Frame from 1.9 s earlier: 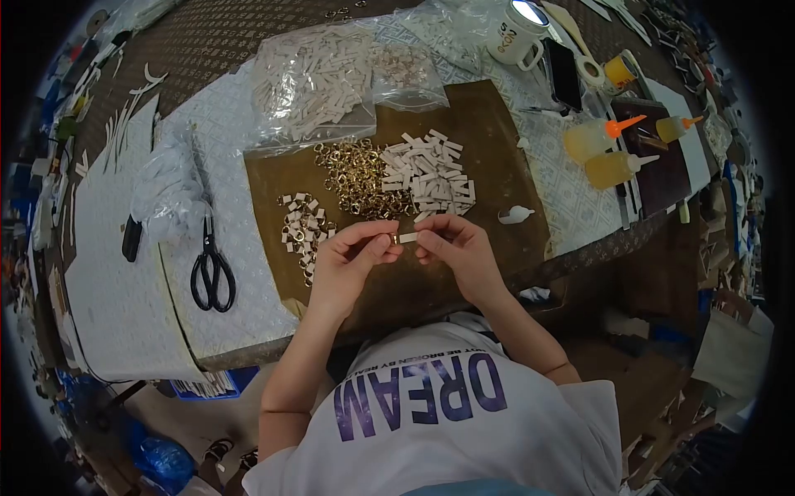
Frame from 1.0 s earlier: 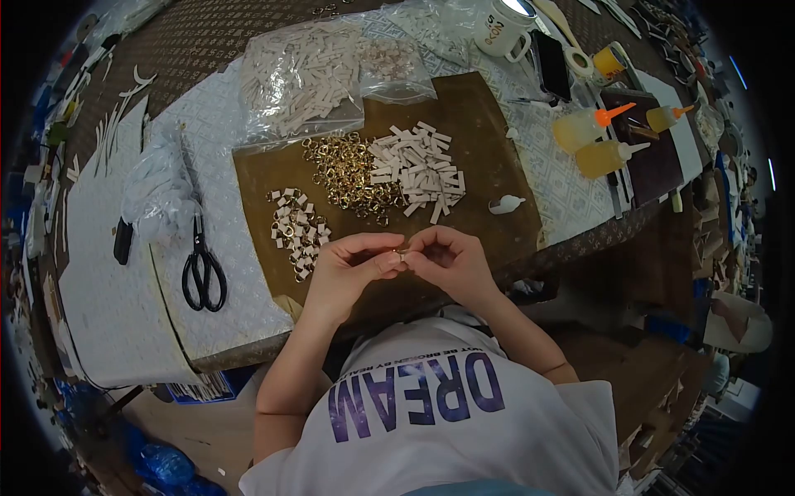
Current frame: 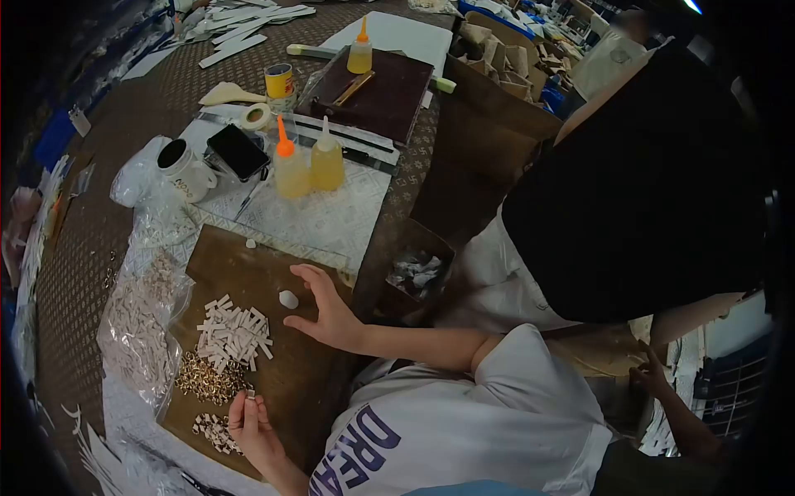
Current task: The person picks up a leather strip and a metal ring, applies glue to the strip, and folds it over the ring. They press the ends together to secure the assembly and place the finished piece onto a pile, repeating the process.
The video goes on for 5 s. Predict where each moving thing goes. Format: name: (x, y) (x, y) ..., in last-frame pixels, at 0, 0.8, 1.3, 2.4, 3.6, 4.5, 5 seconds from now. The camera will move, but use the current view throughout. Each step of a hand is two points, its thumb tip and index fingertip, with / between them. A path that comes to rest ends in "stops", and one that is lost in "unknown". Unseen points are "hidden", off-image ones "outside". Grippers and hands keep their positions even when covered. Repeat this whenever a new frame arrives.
small white glue bottle: (288, 299) (286, 302) (274, 324) (284, 381) (282, 389) (287, 309) (287, 307)
cream leather strip: (251, 394) (255, 398) (254, 395) (264, 406) (272, 410) stops
gold metal ring: (250, 392) (254, 395) (252, 394) (261, 408) stops
left hand: (247, 402)/(240, 392) (251, 406)/(244, 396) (249, 404)/(243, 393) (258, 417)/(255, 406) (267, 415)/(261, 407) stops
right hand: (289, 319)/(295, 270) (284, 317)/(279, 295) (280, 341)/(268, 317) (289, 392)/(271, 378) (287, 397)/(268, 386) (280, 325)/(272, 311) (281, 322)/(275, 306)

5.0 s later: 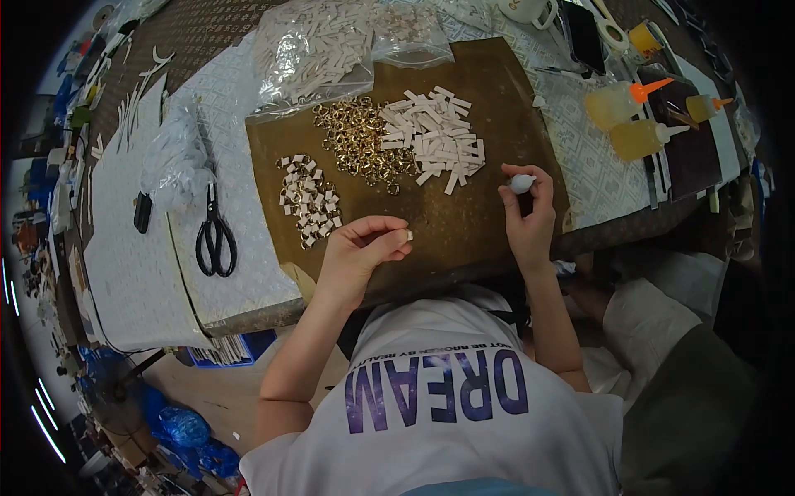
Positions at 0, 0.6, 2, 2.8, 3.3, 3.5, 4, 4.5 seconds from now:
cream leather strip: (409, 236) hidden hidden hidden hidden hidden (361, 259) hidden
gold metal ring: (405, 232) hidden hidden hidden hidden hidden (361, 256) hidden
cream leather strip: hidden (450, 188) (398, 227) (375, 240) (362, 248) (356, 251) (385, 229) (412, 209)
left hand: (399, 233)/(402, 224) (387, 241)/(364, 245) (360, 229)/(329, 248) (353, 267)/(321, 286) (323, 267)/(301, 293) (307, 259)/(291, 281) (357, 265)/(352, 255) (324, 216)/(306, 197)
right hand: (505, 187)/(519, 172) (443, 197)/(456, 184) (402, 234)/(398, 220) (378, 294)/(380, 284) (355, 281)/(351, 273) (369, 256)/(357, 239) (375, 260)/(369, 252) (422, 213)/(409, 201)

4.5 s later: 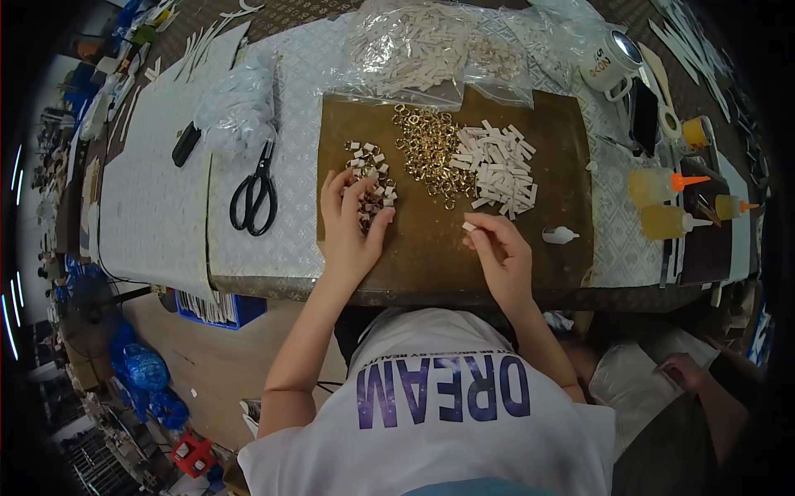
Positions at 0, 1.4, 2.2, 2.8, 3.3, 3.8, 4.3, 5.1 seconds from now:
small white glue bottle: (560, 236) (560, 236) (560, 236) (560, 236) (560, 236) (560, 236) (561, 235) (482, 249)
cream leather strip: (470, 227) (469, 228) (492, 209) (452, 218) (447, 224) (451, 227) (449, 220) (441, 232)
left hand: (384, 208)/(374, 185) (437, 218)/(443, 208) (469, 207)/(468, 195) (441, 213)/(453, 206) (440, 226)/(443, 212) (442, 231)/(445, 216) (436, 218)/(440, 207) (430, 231)/(435, 217)
right hand: (476, 233)/(469, 219) (482, 233)/(478, 223) (502, 217)/(500, 210) (468, 223)/(465, 216) (455, 233)/(457, 228) (459, 235)/(463, 229) (543, 236)/(570, 217) (471, 261)/(481, 228)

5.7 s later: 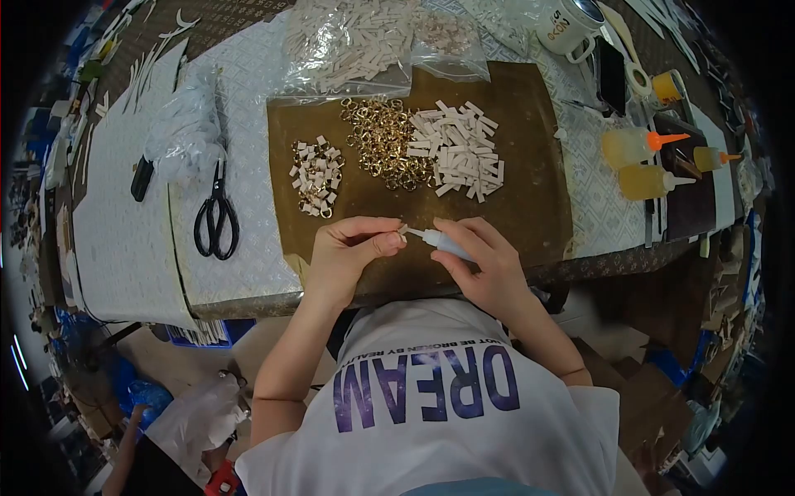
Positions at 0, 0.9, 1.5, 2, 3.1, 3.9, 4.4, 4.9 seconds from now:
small white glue bottle: (447, 243) (526, 208) (538, 201) stops
gold metal ring: (400, 229) (403, 232) hidden hidden hidden hidden (484, 309) (411, 271)
left hand: (391, 237)/(395, 220) (393, 235)/(395, 223) (396, 235)/(381, 231) (378, 240)/(351, 252) (338, 248)/(310, 264) (452, 293)/(436, 304) (479, 323)/(477, 307) (450, 334)/(449, 322)
right hand: (440, 257)/(440, 224) (513, 216)/(522, 192) (526, 204)/(542, 186) (453, 203)/(448, 193) (454, 190)/(452, 188) (467, 289)/(459, 282) (485, 311)/(481, 307) (459, 327)/(454, 322)

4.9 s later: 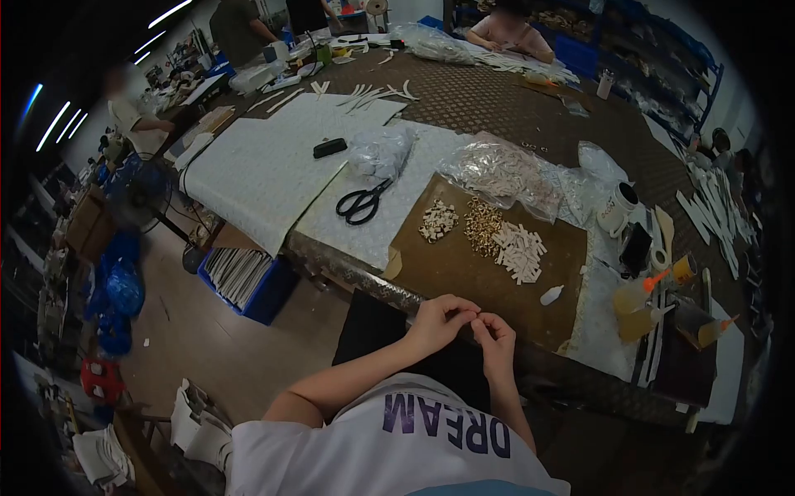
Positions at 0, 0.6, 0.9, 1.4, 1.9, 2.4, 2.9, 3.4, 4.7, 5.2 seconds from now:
small white glue bottle: (551, 295) (551, 295) (551, 295) (551, 295) (551, 295) (551, 295) (551, 295) (551, 295) (499, 292) (497, 292)
gold metal ring: (466, 278) (434, 241) hidden hidden hidden hidden hidden hidden hidden hidden
cream leather strip: hidden (503, 297) (502, 295) (500, 268) (459, 262) (459, 272) (470, 279) stops
gold metal ring: hidden hidden hidden hidden (456, 261) (458, 270) hidden hidden (475, 274) (473, 279)
left hand: (471, 316)/(474, 309) (431, 239)/(432, 236) (458, 233)/(458, 228) (481, 246)/(483, 244) (453, 255)/(463, 256) (452, 270)/(458, 267) (462, 279)/(469, 276) (469, 274)/(472, 271) (469, 273)/(473, 269) (468, 280)/(472, 274)
right hand: (477, 321)/(474, 320) (507, 302)/(505, 295) (509, 298)/(507, 293) (504, 273)/(503, 270) (467, 267)/(465, 265) (463, 276)/(464, 274) (470, 285)/(473, 286) (525, 316)/(540, 318) (493, 299)/(504, 277) (492, 300)/(501, 280)

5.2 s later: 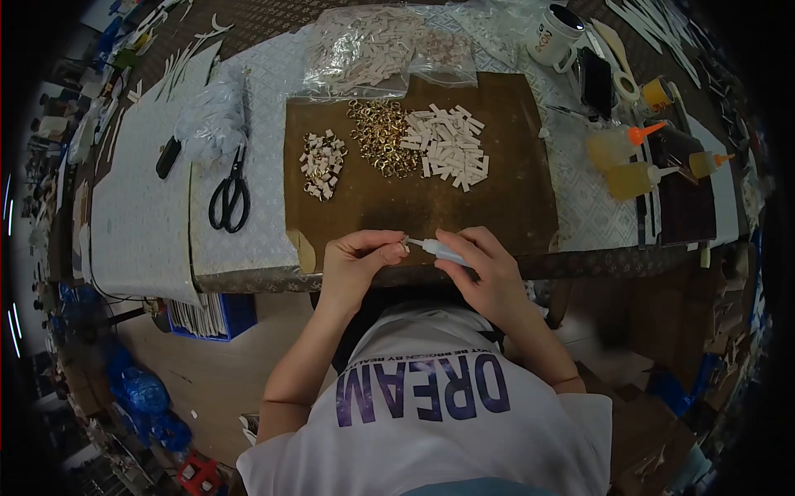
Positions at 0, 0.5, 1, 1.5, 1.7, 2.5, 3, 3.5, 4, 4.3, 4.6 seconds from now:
small white glue bottle: (445, 250) (469, 229) (528, 196) (520, 202) stops
cream leather strip: (405, 244) (400, 237) (401, 240) (399, 240) (384, 232) hidden hidden hidden hidden hidden (379, 241)
gold metal ring: (404, 241) (398, 234) (399, 236) (397, 238) hidden hidden hidden hidden hidden (415, 220) hidden
cream leather strip: hidden hidden hidden hidden hidden (398, 143) (421, 156) (420, 219) hidden hidden hidden
left hand: (397, 248)/(400, 234) (387, 239)/(390, 227) (392, 241)/(394, 229) (392, 240)/(388, 235) (377, 231)/(355, 241) (335, 224)/(321, 243) (338, 225)/(322, 244) (340, 217)/(322, 238) (413, 212)/(403, 221) (403, 227)/(405, 217) (373, 239)/(380, 231)
right hand: (444, 266)/(443, 236) (469, 240)/(467, 214) (518, 205)/(528, 184) (508, 204)/(519, 190) (508, 203)/(519, 188) (406, 150)/(408, 143) (423, 159)/(427, 156) (423, 221)/(424, 218) (435, 218)/(432, 212) (422, 230)/(420, 224) (386, 249)/(391, 250)

